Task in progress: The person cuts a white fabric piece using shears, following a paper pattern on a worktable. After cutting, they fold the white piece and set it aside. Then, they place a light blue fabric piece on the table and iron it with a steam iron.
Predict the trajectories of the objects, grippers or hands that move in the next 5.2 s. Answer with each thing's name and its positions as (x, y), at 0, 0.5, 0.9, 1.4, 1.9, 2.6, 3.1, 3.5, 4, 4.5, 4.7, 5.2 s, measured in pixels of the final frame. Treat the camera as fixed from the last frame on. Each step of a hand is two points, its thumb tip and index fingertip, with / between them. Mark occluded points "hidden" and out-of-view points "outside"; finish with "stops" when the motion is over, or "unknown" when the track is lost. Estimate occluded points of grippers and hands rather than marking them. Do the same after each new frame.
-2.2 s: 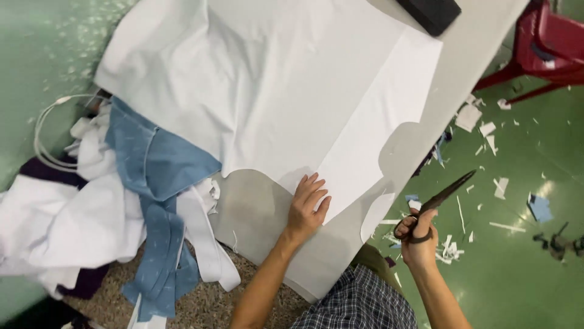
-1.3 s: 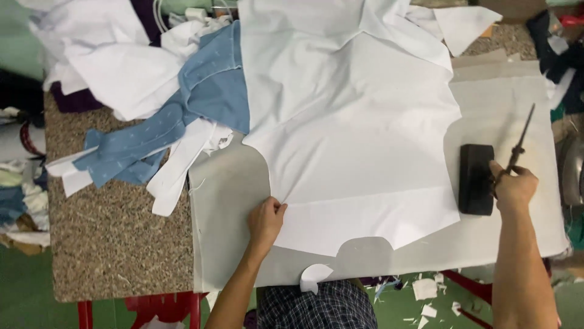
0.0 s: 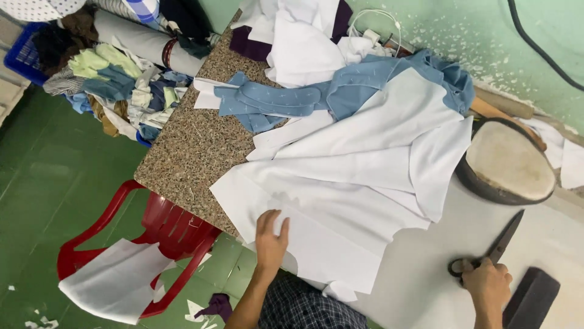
white fabric panel: (351, 183) (355, 178) (353, 185) (291, 220) (216, 286) outside outside outside outside outside outside (80, 272)
black tailor's shears: (491, 254) (506, 242) stops
left hand: (287, 224)/(280, 215) (266, 260)/(269, 254) (286, 243)/(291, 253) (175, 309)/(178, 299) outside outside outside outside outside outside outside outside
right hand: (470, 261)/(485, 262) (312, 250)/(313, 236) (301, 272)/(300, 271) (353, 189)/(350, 177) (284, 209)/(285, 202) (68, 206)/(60, 210) (126, 239)/(125, 241) (75, 225)/(67, 235) (52, 197)/(42, 194) (96, 236)/(85, 242) (103, 224)/(102, 232) (96, 224)/(87, 214)

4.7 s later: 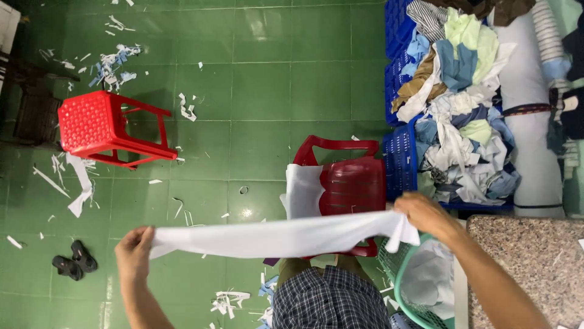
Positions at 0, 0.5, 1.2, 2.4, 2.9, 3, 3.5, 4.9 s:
white fabric panel: (278, 237) (315, 199) (321, 176) stops
left hand: (152, 229)/(153, 229) (262, 195)/(250, 181) outside/(477, 317) outside outside outside outside outside
right hand: (409, 214)/(397, 214) (377, 183)/(381, 169) outside outside outside outside outside outside

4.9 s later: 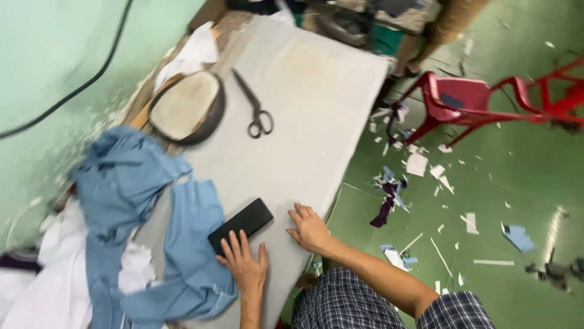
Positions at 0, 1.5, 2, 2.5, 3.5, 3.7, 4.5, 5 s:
black rectangular pressing block: (241, 226) (300, 142) (223, 146) stops
light blue fabric piece: (187, 260) (187, 260) (187, 260) (204, 245) (200, 250) (209, 283) (303, 195) (271, 250)
steam iron: (345, 26) (340, 21) (325, 135) (288, 183) (285, 119) stops
left hand: (261, 244)/(241, 231) (304, 149)/(289, 135) (257, 219)/(236, 213) (232, 286)/(224, 282) (232, 299)/(237, 289) (260, 317)/(263, 319) (282, 233)/(257, 201) (204, 260)/(208, 258)
right hand: (289, 230)/(290, 210) (342, 16)/(348, 2) (317, 128)/(322, 116) (267, 183)/(283, 169) (282, 166)/(264, 135) (251, 287)/(227, 280) (297, 210)/(288, 204) (307, 279)/(311, 280)

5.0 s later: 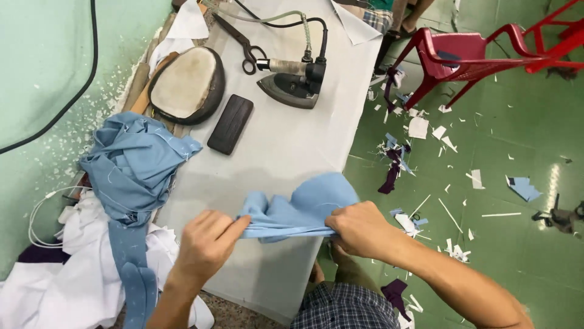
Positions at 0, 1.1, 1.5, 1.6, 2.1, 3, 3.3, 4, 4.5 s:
black rectangular pressing block: (230, 124) (230, 124) (230, 124) (230, 124) (230, 124) (230, 124) (230, 124) (220, 117) (216, 208)
light blue fabric piece: (297, 212) (211, 193) (205, 199) (206, 199) (210, 199) (205, 196) stops
steam iron: (292, 85) (292, 85) (292, 85) (292, 85) (288, 84) (290, 160) (284, 152) (282, 145) (279, 142)
left hand: (240, 216)/(244, 215) (155, 263)/(152, 245) (280, 255)/(270, 242) (280, 252)/(272, 244) (286, 220)/(268, 205) (262, 172)/(256, 159) (244, 140)/(239, 132) (237, 120)/(217, 100) (233, 205)/(216, 191)
right hand: (338, 231)/(342, 232) (324, 214)/(314, 209) (285, 184)/(280, 167) (288, 175)/(285, 156) (307, 94)/(296, 66) (274, 157)/(279, 141) (267, 149)/(282, 142) (262, 140)/(275, 132) (259, 135)/(272, 128)

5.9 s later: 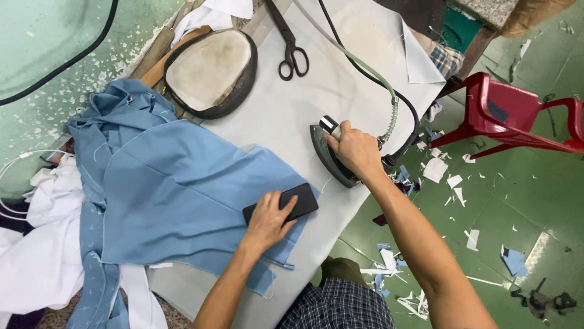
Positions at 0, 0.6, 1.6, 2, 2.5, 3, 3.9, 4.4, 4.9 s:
black rectangular pressing block: (281, 207) (293, 161) (293, 161) (293, 161) (293, 161) (293, 161) (293, 161) (293, 161) (298, 162)
light blue fabric piece: (201, 201) (199, 202) (173, 235) (173, 235) (173, 235) (179, 231) (192, 224) (195, 210) (195, 203)
steam iron: (343, 154) (358, 140) (229, 234) (254, 252) (271, 261) (234, 236) (280, 270) (280, 273) (275, 270)
left hand: (292, 219)/(294, 198) (286, 239)/(268, 215) (250, 291)/(223, 278) (247, 302)/(230, 288) (254, 300)/(240, 291) (305, 288)/(286, 270) (289, 302)/(278, 294) (193, 262)/(188, 260) (286, 173)/(288, 144)
right hand: (327, 138)/(344, 136) (338, 124)/(356, 113) (209, 243)/(220, 221) (235, 254)/(251, 238) (257, 266)/(269, 245) (212, 242)/(225, 221) (262, 266)/(279, 252) (260, 279)/(277, 266) (252, 267)/(272, 267)

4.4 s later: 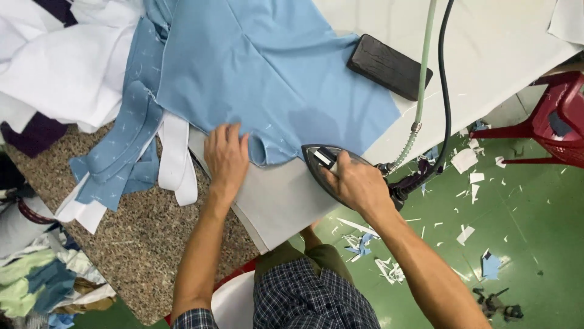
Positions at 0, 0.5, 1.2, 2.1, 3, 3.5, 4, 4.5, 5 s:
black rectangular pressing block: (389, 68) (396, 71) (261, 95) (250, 97) (248, 99) (247, 99) (248, 98) (250, 100) (308, 177)
steam iron: (345, 175) (336, 172) (329, 157) (321, 168) (323, 173) (320, 154) (327, 173) (336, 196) (374, 135)
left hand: (250, 134)/(245, 130) (371, 82)/(393, 45) (256, 121)/(247, 94) (259, 115)/(249, 88) (257, 114)/(248, 89) (254, 112)/(246, 89) (253, 111)/(246, 89) (259, 121)/(247, 90) (321, 188)/(315, 162)
right hand: (323, 173)/(342, 169) (313, 160)/(334, 168) (311, 144)/(330, 151) (307, 156)/(329, 158) (309, 161)/(329, 167) (310, 136)/(329, 145) (315, 157)/(335, 166) (324, 190)/(344, 188) (359, 136)/(380, 124)

